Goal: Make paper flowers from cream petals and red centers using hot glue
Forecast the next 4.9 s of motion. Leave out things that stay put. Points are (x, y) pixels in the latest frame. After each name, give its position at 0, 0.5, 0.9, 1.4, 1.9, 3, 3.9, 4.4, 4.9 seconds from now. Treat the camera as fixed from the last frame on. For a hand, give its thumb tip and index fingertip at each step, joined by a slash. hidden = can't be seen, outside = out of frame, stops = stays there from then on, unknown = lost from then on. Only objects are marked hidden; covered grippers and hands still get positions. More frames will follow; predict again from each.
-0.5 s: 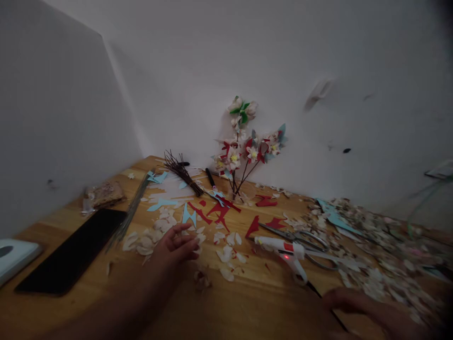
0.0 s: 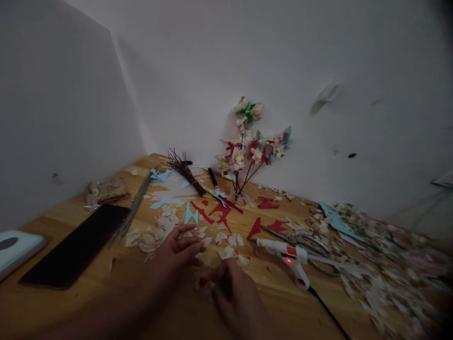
cream paper flower with red center: (205, 282) (234, 264) (234, 262) (232, 261) (233, 261) (234, 259) (231, 261) stops
single cream petal: (207, 242) (211, 252) (216, 263) (215, 263) (214, 261) (218, 267) stops
left hand: (204, 241)/(195, 226) (210, 252)/(200, 236) (215, 262)/(206, 245) (215, 261)/(204, 241) (214, 259)/(203, 239) (217, 263)/(205, 245) (219, 265)/(206, 247) stops
right hand: (220, 286)/(218, 281) (232, 267)/(247, 258) (234, 266)/(248, 254) (233, 266)/(247, 257) (233, 265)/(250, 262) (227, 267)/(249, 258) (227, 265)/(246, 260) stops

